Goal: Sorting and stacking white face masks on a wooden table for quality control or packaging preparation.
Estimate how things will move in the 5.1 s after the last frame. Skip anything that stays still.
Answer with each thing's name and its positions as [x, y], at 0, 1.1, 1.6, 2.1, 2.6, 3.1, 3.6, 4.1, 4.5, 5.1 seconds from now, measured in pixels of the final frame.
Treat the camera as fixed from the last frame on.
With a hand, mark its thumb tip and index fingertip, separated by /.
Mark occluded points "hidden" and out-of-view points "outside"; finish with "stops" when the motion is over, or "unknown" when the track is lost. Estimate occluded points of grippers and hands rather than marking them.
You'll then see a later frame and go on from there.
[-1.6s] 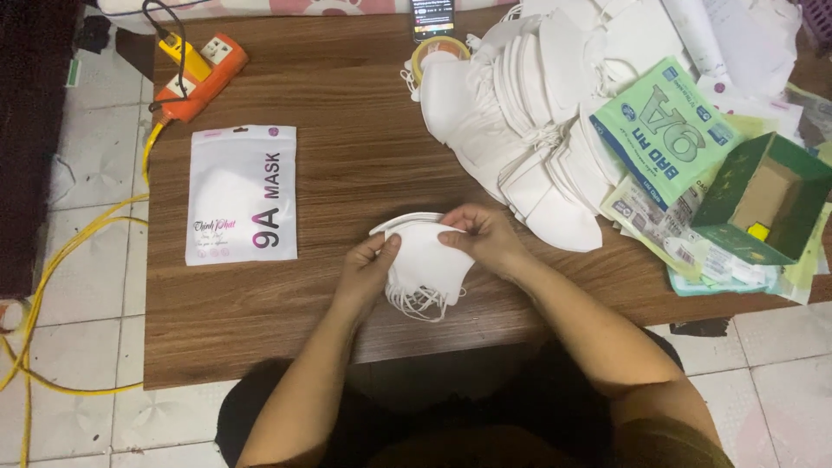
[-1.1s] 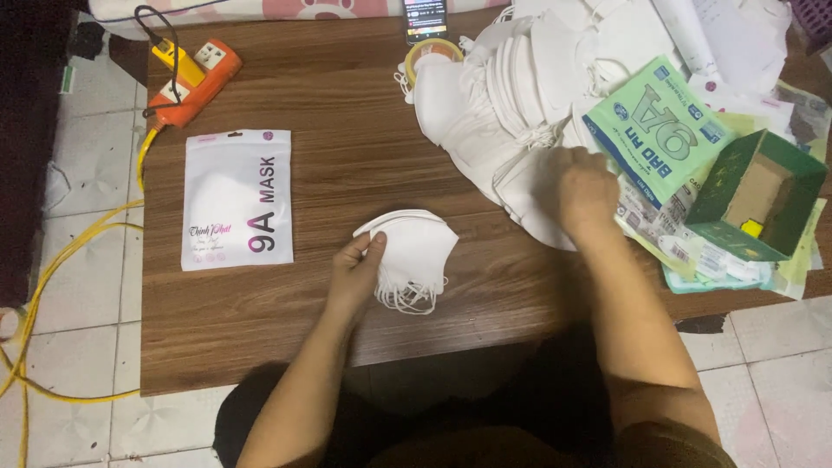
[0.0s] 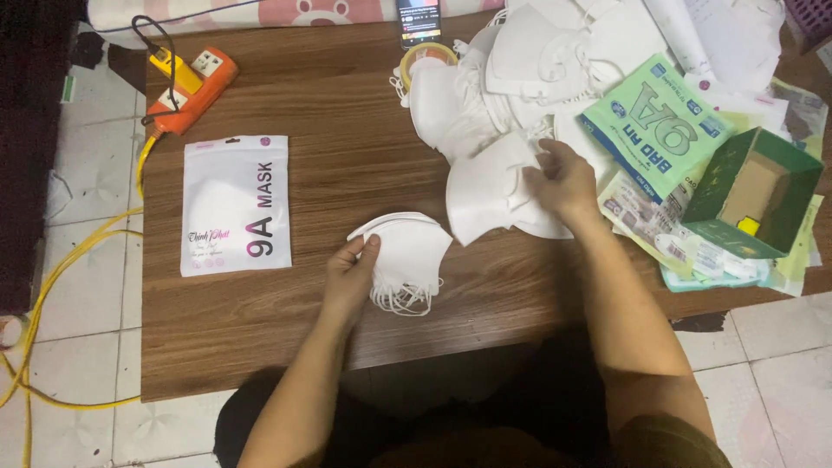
stack of white face masks: [407, 257] [402, 256] [397, 257] [399, 260] [401, 268] [415, 276] [420, 275] [423, 271] [422, 267] [412, 266]
white folded face mask: hidden [461, 236] [460, 212] [421, 260] [408, 244] [424, 281] [431, 281] [427, 276] [424, 269] [414, 268]
left hand: [369, 241]/[376, 238] [368, 238]/[376, 237] [365, 239]/[373, 239] [372, 241]/[380, 242] [373, 241]/[382, 240] [395, 253]/[404, 251] [391, 250]/[404, 250] [399, 258]/[402, 252] [387, 250]/[394, 245] [387, 256]/[400, 245]
right hand: [528, 173]/[538, 145] [471, 233]/[466, 193] [483, 195]/[484, 191] [440, 254]/[429, 247] [420, 285]/[411, 263] [430, 255]/[425, 249] [432, 246]/[431, 238] [448, 223]/[447, 215] [491, 205]/[494, 173] [489, 186]/[493, 171]

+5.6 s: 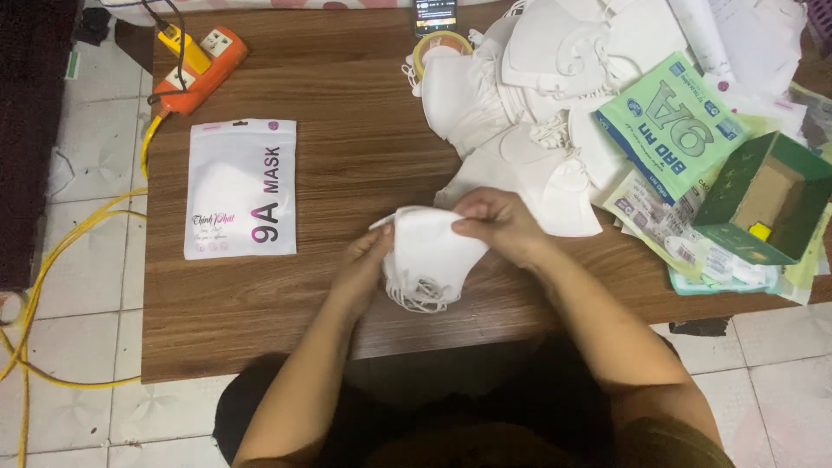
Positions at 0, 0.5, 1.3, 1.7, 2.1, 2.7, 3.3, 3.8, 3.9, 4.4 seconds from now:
white folded face mask: [434, 247] [423, 254] [435, 252] [435, 255] [425, 248] [416, 237] [405, 238] hidden hidden hidden
white folded face mask: hidden hidden hidden hidden hidden [492, 188] [465, 210] [431, 247] stops
left hand: [386, 231]/[398, 228] [389, 237]/[398, 233] [387, 237]/[399, 235] [399, 244]/[406, 240] [395, 232]/[399, 230] [369, 225]/[383, 222] [374, 224]/[385, 222] [387, 233]/[396, 223] stops
right hand: [453, 228]/[457, 211] [440, 229]/[438, 222] [452, 225]/[456, 213] [447, 226]/[450, 216] [501, 202]/[510, 177] [502, 200]/[502, 184] [483, 195]/[489, 186] [444, 230]/[446, 228] [445, 229]/[447, 228] [443, 228]/[449, 212]

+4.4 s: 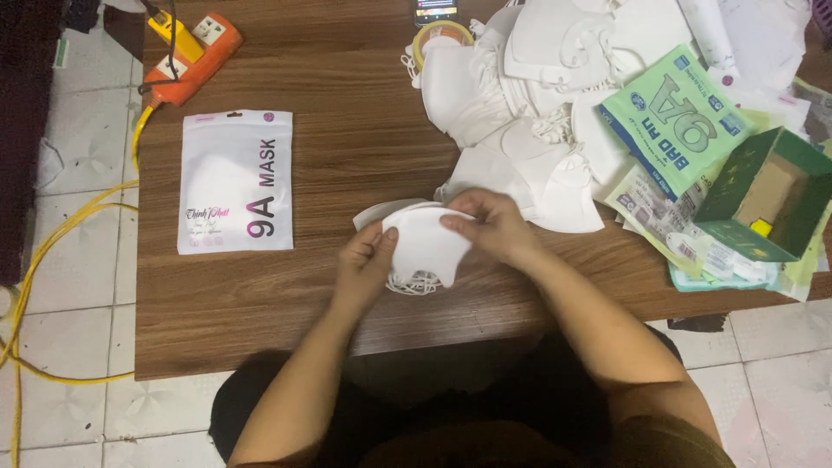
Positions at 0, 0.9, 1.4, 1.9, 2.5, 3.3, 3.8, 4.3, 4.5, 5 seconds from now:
white folded face mask: [428, 243] [416, 236] [403, 235] hidden hidden hidden hidden hidden hidden hidden
white folded face mask: hidden [484, 185] [464, 202] [429, 240] [423, 237] [415, 238] hidden hidden hidden hidden
white folded face mask: hidden hidden hidden hidden hidden [488, 172] [440, 244] [432, 252] stops
left hand: [391, 232]/[399, 220] [374, 225]/[384, 219] [373, 224]/[382, 217] [385, 227]/[395, 219] [379, 226]/[384, 215] [380, 226]/[386, 219] [383, 229]/[389, 219] [390, 234]/[399, 225] [390, 233]/[400, 225] [402, 242]/[405, 229]
right hand: [442, 224]/[449, 207] [500, 183]/[502, 172] [491, 180]/[497, 171] [448, 217]/[451, 209] [507, 197]/[516, 171] [517, 163]/[516, 157] [455, 223]/[457, 213] [445, 229]/[447, 219] stops

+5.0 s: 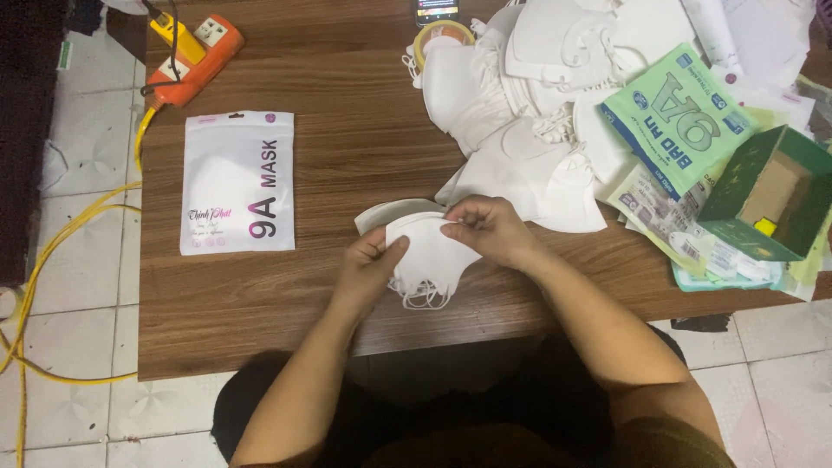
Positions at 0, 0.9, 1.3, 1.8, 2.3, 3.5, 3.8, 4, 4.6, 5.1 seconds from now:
stack of white face masks: [426, 255] [416, 246] [417, 247] [410, 247] [418, 252] [426, 256] [404, 236] [381, 225] [396, 235] [401, 237]
white folded face mask: [430, 256] [419, 242] [419, 243] [410, 243] hidden hidden hidden hidden hidden hidden
white folded face mask: hidden [488, 186] [489, 186] [480, 193] [431, 252] [430, 257] [405, 232] [380, 220] [396, 230] [401, 232]
left hand: [403, 242]/[406, 230] [384, 231]/[387, 219] [384, 233]/[388, 221] [383, 231]/[389, 221] [394, 236]/[403, 226] [411, 251]/[408, 224] [378, 231]/[372, 210] [350, 217]/[345, 201] [369, 228]/[364, 209] [376, 230]/[370, 212]
right hand: [446, 235]/[447, 223] [513, 189]/[512, 183] [513, 187]/[510, 186] [512, 166]/[511, 154] [449, 224]/[448, 214] [448, 227]/[448, 220] [480, 207]/[478, 200] [508, 189]/[518, 167] [511, 186]/[511, 180] [510, 183]/[509, 182]

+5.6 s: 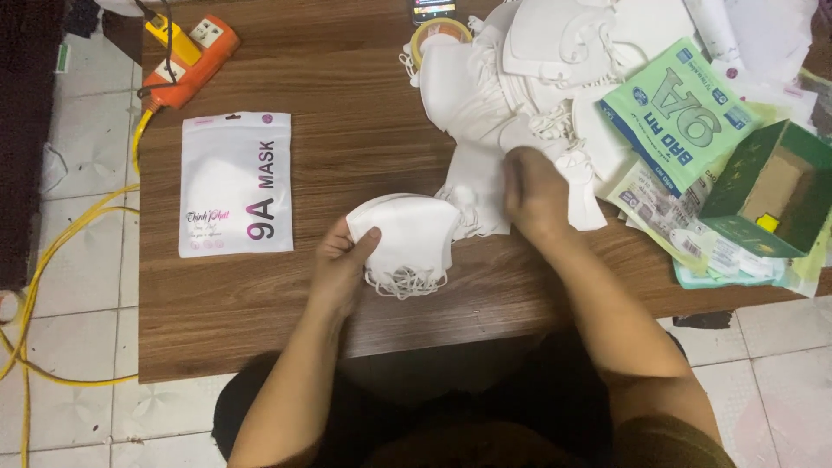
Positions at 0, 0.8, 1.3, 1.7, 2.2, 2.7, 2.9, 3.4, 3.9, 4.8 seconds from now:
stack of white face masks: [404, 239] [419, 251] [421, 254] [424, 255] [404, 238] [409, 241] [412, 244] [408, 248] [422, 256] [425, 257]
white folded face mask: [485, 175] [432, 257] [425, 258] [427, 257] [405, 236] [411, 239] [413, 241] hidden hidden hidden
white folded face mask: hidden hidden hidden hidden hidden [492, 186] [492, 173] [438, 268] [433, 266] [428, 257]
left hand: [377, 231]/[373, 214] [397, 246]/[398, 227] [400, 248]/[403, 230] [383, 237]/[397, 227] [371, 228]/[372, 217] [377, 232]/[379, 217] [381, 232]/[381, 219] [391, 239]/[395, 225] [396, 247]/[407, 232] [405, 252]/[375, 201]
right hand: [508, 164]/[507, 160] [438, 230]/[441, 218] [433, 225]/[440, 217] [437, 226]/[444, 222] [503, 181]/[508, 166] [507, 193]/[508, 174] [507, 179]/[513, 164] [439, 248]/[440, 243] [432, 248]/[436, 241] [444, 240]/[447, 217]

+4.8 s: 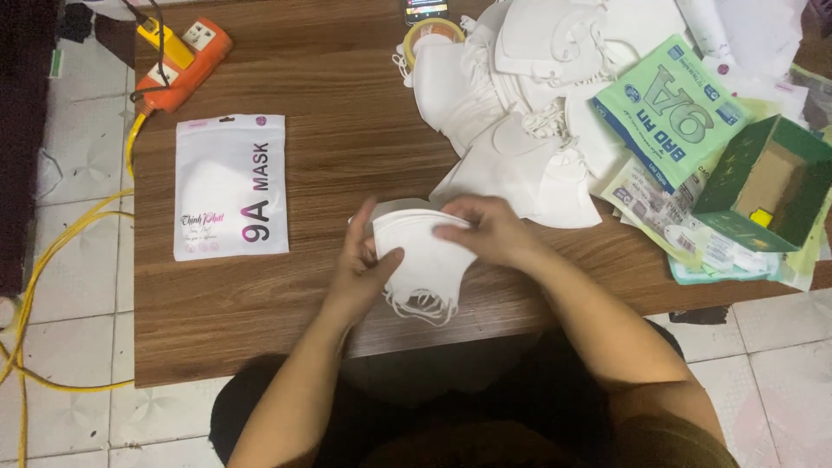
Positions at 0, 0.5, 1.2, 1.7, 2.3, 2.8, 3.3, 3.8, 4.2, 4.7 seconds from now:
stack of white face masks: [421, 256] [409, 243] [410, 242] [411, 248] [422, 254] [407, 239] [369, 217] [383, 224] [400, 237] [406, 244]
white folded face mask: [424, 256] [411, 241] [411, 239] hidden hidden hidden hidden hidden hidden hidden
white folded face mask: hidden [484, 184] [483, 165] [425, 262] [426, 256] [409, 233] [368, 212] [382, 220] hidden hidden
white folded face mask: hidden hidden hidden hidden hidden hidden [495, 182] [494, 162] [427, 260] [426, 265]
left hand: [400, 251]/[370, 200] [384, 239]/[377, 216] [384, 240]/[378, 215] [398, 245]/[392, 217] [397, 250]/[396, 221] [373, 234]/[374, 222] [333, 215]/[332, 200] [350, 219]/[351, 207] [381, 237]/[382, 221] [385, 239]/[391, 222]
right hand: [440, 239]/[442, 216] [505, 191]/[511, 163] [513, 157]/[513, 147] [433, 239]/[434, 237] [429, 233]/[441, 223] [460, 197]/[466, 189] [510, 189]/[524, 164] [520, 149]/[523, 141] [439, 240]/[434, 231] [437, 245]/[434, 237]

